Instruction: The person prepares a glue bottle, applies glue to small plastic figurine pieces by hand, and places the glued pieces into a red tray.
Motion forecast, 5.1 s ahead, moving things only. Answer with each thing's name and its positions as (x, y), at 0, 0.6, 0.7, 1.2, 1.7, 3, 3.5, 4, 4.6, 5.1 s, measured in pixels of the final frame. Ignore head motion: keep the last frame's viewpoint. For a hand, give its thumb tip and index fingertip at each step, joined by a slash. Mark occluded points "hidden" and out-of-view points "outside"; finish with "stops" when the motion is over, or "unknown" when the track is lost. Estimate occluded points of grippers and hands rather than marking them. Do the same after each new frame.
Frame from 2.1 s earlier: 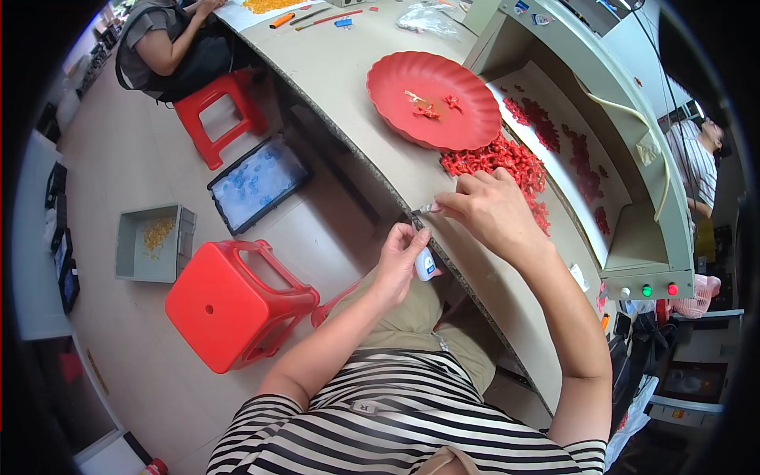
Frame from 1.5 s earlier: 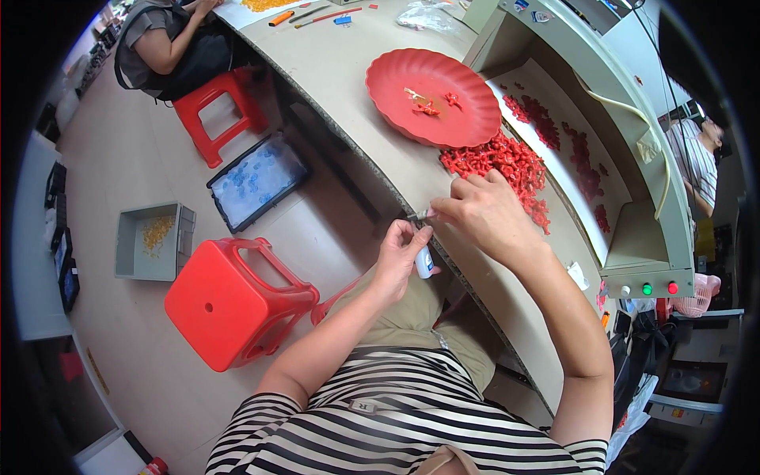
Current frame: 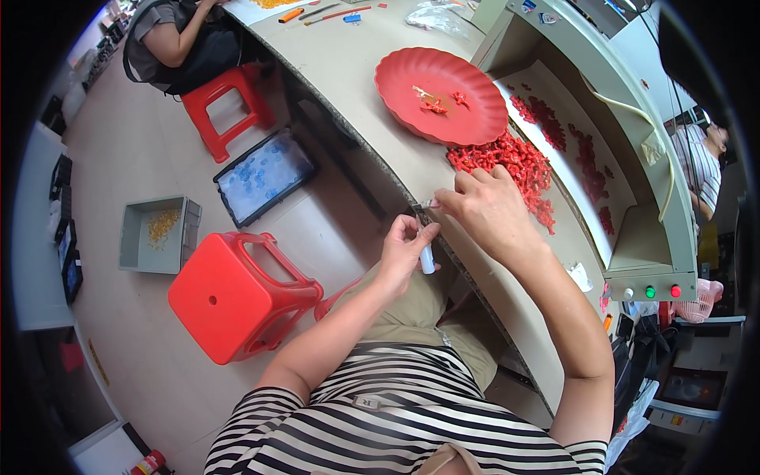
small white glue bottle: (426, 258) (412, 268) (395, 275) (352, 253) (479, 272) (564, 354) (566, 344) (554, 318) (544, 302) (550, 301)
pink craft knife: (432, 204) (454, 213) (446, 232) (490, 225) (582, 356) (581, 364) stops
small crumpled white tissue: hidden (585, 329) (585, 329) (585, 329) (585, 329) (585, 329) (581, 302) (575, 298) (562, 281) (567, 276)
left hand: (437, 226)/(423, 233) (422, 245)/(410, 248) (404, 250)/(395, 252) (347, 222)/(347, 228) (486, 247)/(484, 250) (589, 309)/(584, 306) (584, 292)/(581, 294) (573, 285)/(573, 288) (558, 266)/(557, 267) (569, 265)/(569, 267)
right hand: (449, 212)/(451, 203) (465, 225)/(466, 210) (454, 241)/(454, 231) (494, 230)/(501, 230) (580, 362)/(587, 359) (559, 359)/(567, 342) (563, 349)/(569, 338) (550, 321)/(556, 310) (537, 301)/(543, 289) (549, 308)/(548, 297)

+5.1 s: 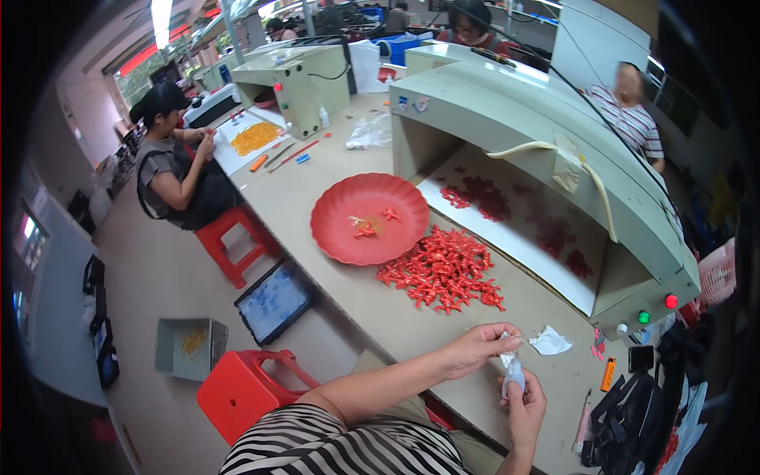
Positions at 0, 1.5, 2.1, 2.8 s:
small white glue bottle: (514, 378) (595, 367) (566, 344) (549, 335)
small crumpled white tissue: (508, 354) hidden (601, 378) (601, 378)
left hand: (516, 339)/(521, 341) (492, 350)/(489, 352) (534, 259)/(536, 243) (518, 319)/(519, 317)
right hand: (512, 385)/(513, 374) (593, 369)/(596, 359) (566, 344)/(570, 334) (547, 340)/(546, 324)

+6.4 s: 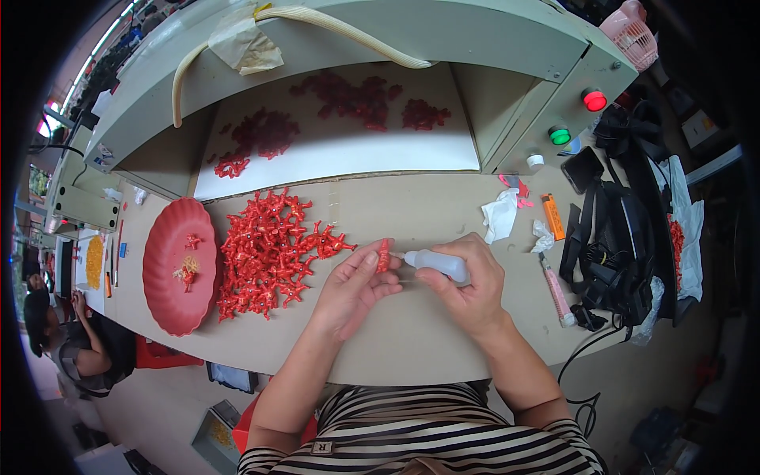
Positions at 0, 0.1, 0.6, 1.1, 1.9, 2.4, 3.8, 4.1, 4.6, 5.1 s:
small white glue bottle: (438, 265) (438, 265) (441, 266) (440, 265) (477, 241) (477, 241) (477, 241) (477, 241) (477, 241) (447, 284)
red plastic figurine piece: (382, 256) (382, 256) (383, 255) (381, 255) (374, 253) (370, 254) (370, 257) (373, 256) (379, 254) (362, 246)
orange lighter: (553, 217) (553, 217) (553, 217) (553, 217) (553, 217) (558, 206) (529, 236) (529, 234) (554, 223) (544, 222)
right hand: (419, 277)/(441, 255) (419, 278)/(440, 256) (421, 277)/(442, 258) (418, 276)/(441, 258) (502, 246)/(511, 219) (562, 219)/(565, 207) (521, 226)/(533, 190) (521, 223)/(532, 188) (550, 230)/(560, 214) (438, 305)/(433, 270)

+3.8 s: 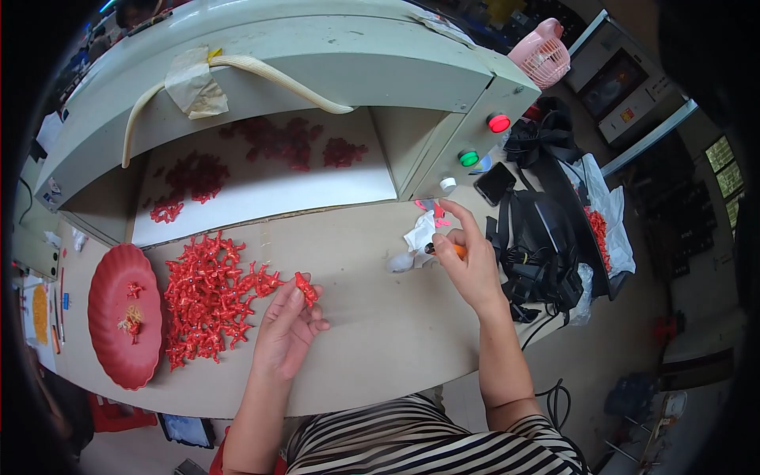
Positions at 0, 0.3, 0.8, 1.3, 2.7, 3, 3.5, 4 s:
small white glue bottle: (401, 262) (401, 262) (401, 262) (381, 303) hidden hidden (365, 290) (362, 289)
orange lighter: (449, 249) (449, 248) (472, 235) (463, 235) stops
right hand: (440, 242)/(448, 209) (440, 240)/(447, 207) (470, 242)/(477, 226) (376, 323)/(366, 293) unknown

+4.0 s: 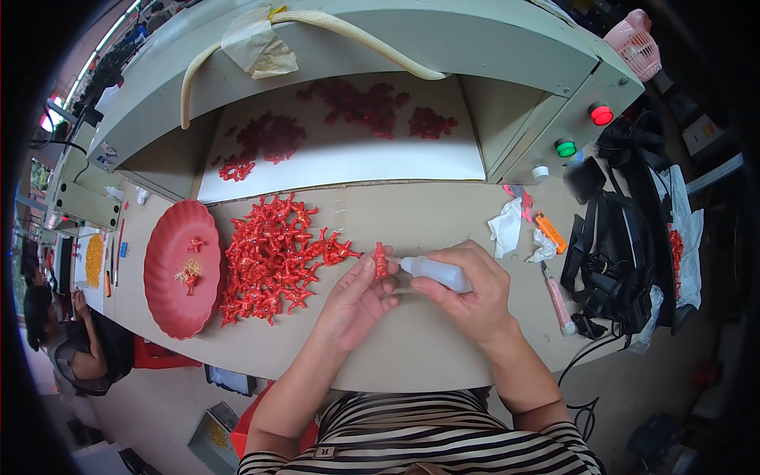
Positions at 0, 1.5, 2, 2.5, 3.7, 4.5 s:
small white glue bottle: (436, 273) (438, 272) hidden hidden (485, 257) (485, 257)

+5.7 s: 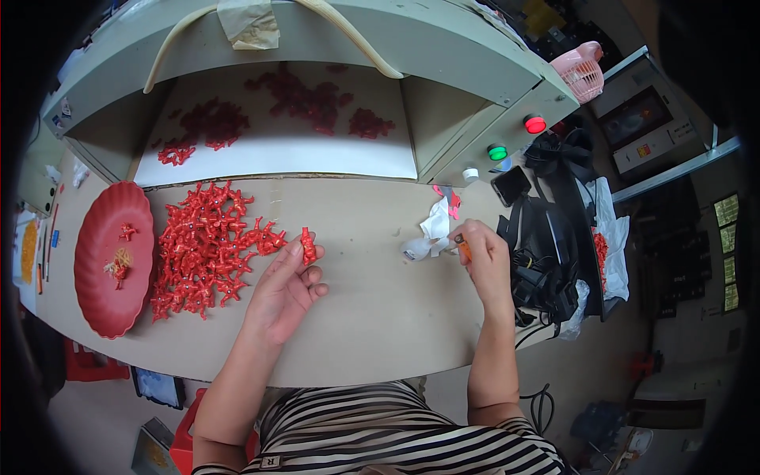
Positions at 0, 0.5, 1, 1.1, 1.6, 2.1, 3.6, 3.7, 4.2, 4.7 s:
small white glue bottle: (417, 249) (417, 249) (417, 249) (417, 249) (417, 249) (417, 249) (379, 256) stops
orange lighter: (463, 248) (454, 249) (456, 248) (456, 249) (461, 244) (482, 228) stops
right hand: (468, 229)/(460, 238) (461, 230)/(468, 220) (462, 229)/(469, 219) (464, 228)/(468, 219) (468, 224)/(473, 221) (444, 246)/(452, 227) (357, 273)/(381, 250) (357, 273)/(381, 247) unknown

